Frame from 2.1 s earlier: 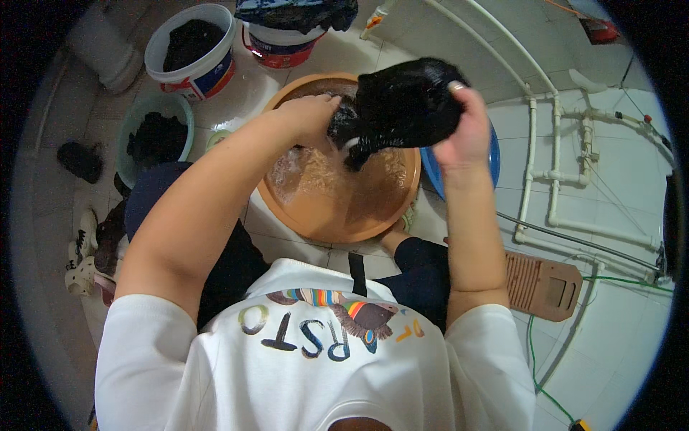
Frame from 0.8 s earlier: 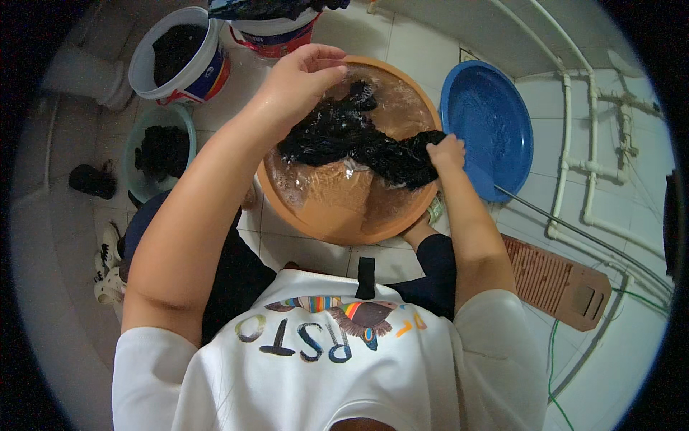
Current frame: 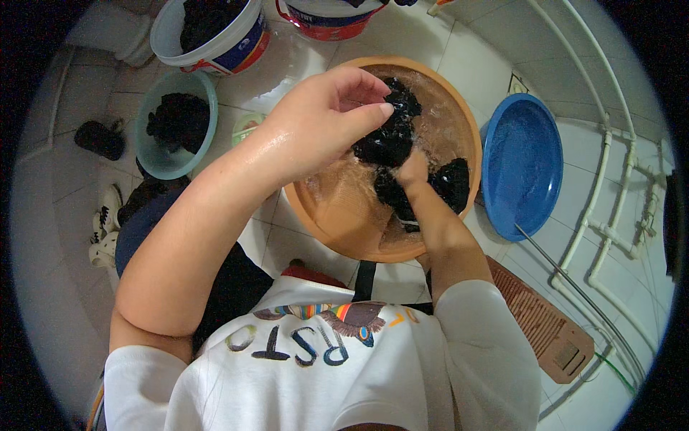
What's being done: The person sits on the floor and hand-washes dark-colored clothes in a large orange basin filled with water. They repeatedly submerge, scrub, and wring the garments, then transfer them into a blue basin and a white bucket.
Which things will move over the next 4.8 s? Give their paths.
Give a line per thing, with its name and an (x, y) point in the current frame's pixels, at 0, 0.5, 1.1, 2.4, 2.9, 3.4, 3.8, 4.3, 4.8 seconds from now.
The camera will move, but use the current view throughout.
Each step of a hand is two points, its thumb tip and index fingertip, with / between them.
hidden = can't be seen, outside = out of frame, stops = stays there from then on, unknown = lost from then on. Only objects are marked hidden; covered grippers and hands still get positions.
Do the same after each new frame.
black garment with white drawstring: (396, 149) (397, 163) (502, 216) (423, 165) (563, 175) (554, 171) (463, 135) (423, 141) (411, 139)
left hand: (385, 112)/(385, 99) (400, 112)/(396, 92) (401, 104)/(397, 82) (394, 137)/(390, 107) (391, 176)/(417, 86) (440, 66)/(446, 63) (478, 127)/(499, 128) (437, 138)/(468, 148) (407, 126)/(434, 144)
right hand: (397, 166)/(416, 145) (394, 187)/(406, 175) (631, 206)/(615, 172) (446, 168)/(444, 169) unknown

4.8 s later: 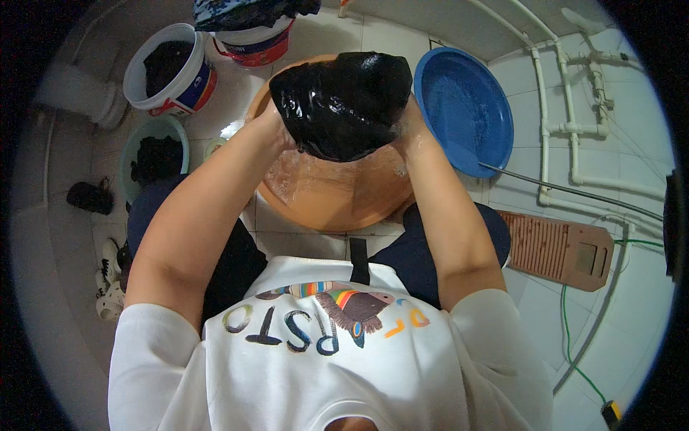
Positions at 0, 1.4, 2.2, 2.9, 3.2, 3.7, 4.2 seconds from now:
black garment with white drawstring: (342, 105) (149, 173) stops
blue camouflage garment: (253, 12) (253, 12) outside (273, 42) (312, 116) (329, 125) (322, 140)
left hand: (320, 78)/(344, 83) (113, 155)/(110, 158) (249, 15)/(261, 22) (250, 42)/(237, 61) (281, 112)/(276, 96) (312, 139)/(308, 117) (308, 145)/(303, 135)
right hand: (385, 74)/(362, 72) (336, 110)/(334, 113) (248, 24)/outside (376, 8)/outside (391, 114)/(390, 91) (353, 144)/(359, 118) (356, 142)/(354, 136)

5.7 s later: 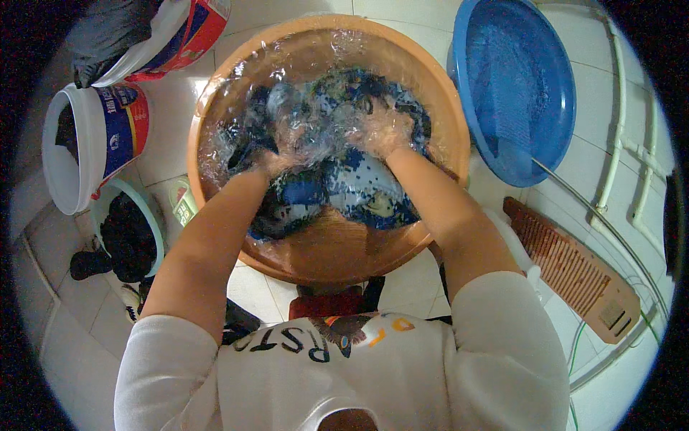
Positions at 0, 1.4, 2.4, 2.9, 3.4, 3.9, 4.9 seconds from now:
blue camouflage garment: (328, 156) (333, 148) (317, 146) (322, 165) (323, 145) (327, 149) (327, 142)
left hand: (310, 154)/(307, 122) (311, 181)/(294, 132) (265, 84)/(273, 110) (328, 212)/(320, 170) (320, 147)/(308, 129) (282, 109)/(278, 111) (303, 155)/(303, 118)
right hand: (355, 140)/(358, 108) (381, 171)/(372, 140) (364, 139)/(372, 157) (347, 197)/(371, 149) (335, 135)/(350, 112) (384, 86)/(383, 96) (360, 150)/(363, 111)

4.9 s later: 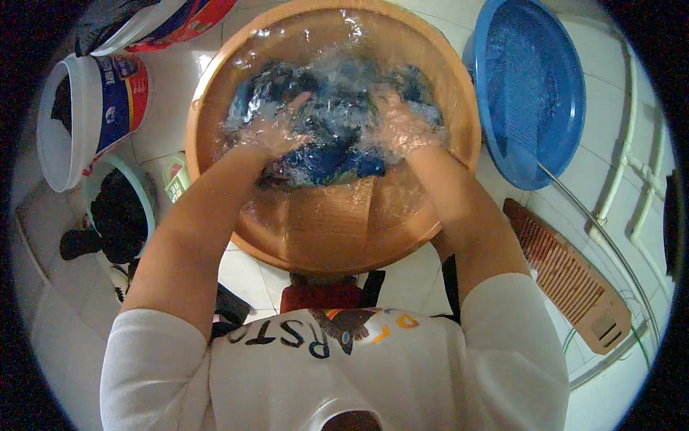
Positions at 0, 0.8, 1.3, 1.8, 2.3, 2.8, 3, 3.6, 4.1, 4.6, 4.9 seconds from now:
blue camouflage garment: (332, 127) (343, 137) outside hidden (363, 115) (368, 81) (375, 97) hidden hidden (425, 253) (451, 272)
left hand: (305, 138)/(308, 100) (278, 172)/(281, 133) (246, 304)/(223, 259) (178, 361)/(146, 311) (205, 343)/(147, 276) (241, 332)/(192, 261) (249, 322)/(206, 250) (280, 222)/(257, 135) (472, 244)/(384, 61) unknown
right hand: (366, 138)/(371, 99) (405, 168)/(424, 144) unknown

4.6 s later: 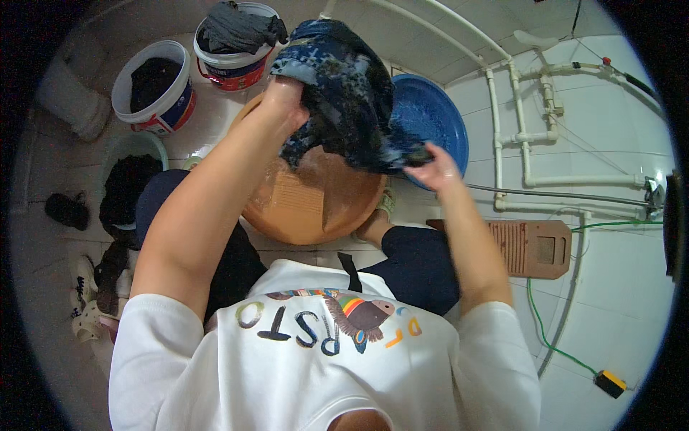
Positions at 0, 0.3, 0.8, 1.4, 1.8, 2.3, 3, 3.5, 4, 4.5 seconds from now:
blue camouflage garment: (342, 99) (351, 97) (337, 121) (325, 134) (306, 136) (304, 157) (460, 121) (422, 141) stops
dark gray garment: (241, 29) (241, 29) (241, 29) (241, 29) (241, 29) (241, 29) (241, 29) (241, 29) (241, 29) (220, 28)
left hand: (308, 53)/(330, 54) (329, 76)/(353, 78) (280, 104)/(304, 109) (300, 76)/(316, 71) (305, 93)/(311, 88) (295, 105)/(300, 107) (315, 100)/(316, 108) (326, 100)/(329, 106) (277, 74)/(280, 78) (239, 58)/(248, 62)
right hand: (426, 144)/(415, 146) (364, 138)/(331, 136) (387, 110)/(361, 99) (349, 127)/(325, 128) (311, 153)/(321, 141) (302, 159)/(305, 164) (482, 116)/(474, 124) (374, 162)/(376, 162) (275, 101)/(276, 91) (247, 42)/(256, 30)

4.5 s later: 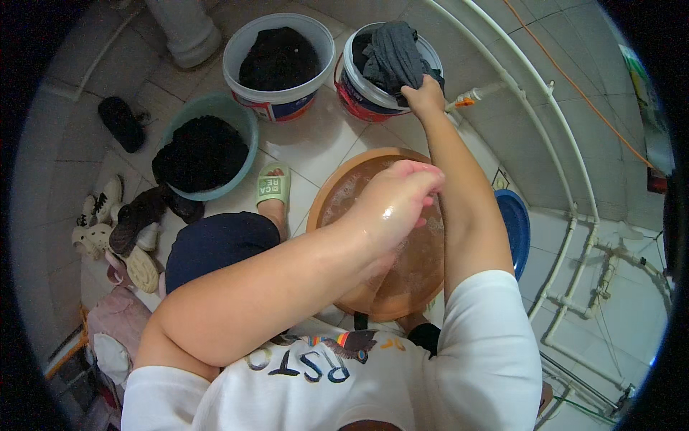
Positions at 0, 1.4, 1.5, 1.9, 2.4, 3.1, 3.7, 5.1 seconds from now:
dark gray garment: (396, 58) (409, 235) (420, 237) (511, 254) (408, 238) (425, 237) (425, 250) (422, 223)
left hand: (441, 173)/(440, 174) (460, 190)/(465, 201) (462, 189)/(467, 200) (462, 188)/(463, 197) (455, 200)/(457, 210) (446, 198)/(450, 207) (466, 190)/(470, 200) (444, 186)/(449, 196)
right hand: (409, 87)/(422, 78) (437, 236)/(441, 230) (454, 237)/(459, 227) (572, 262)/(578, 245) (407, 210)/(425, 195) (374, 221)/(383, 202) (432, 257)/(432, 243) (390, 209)/(395, 196)

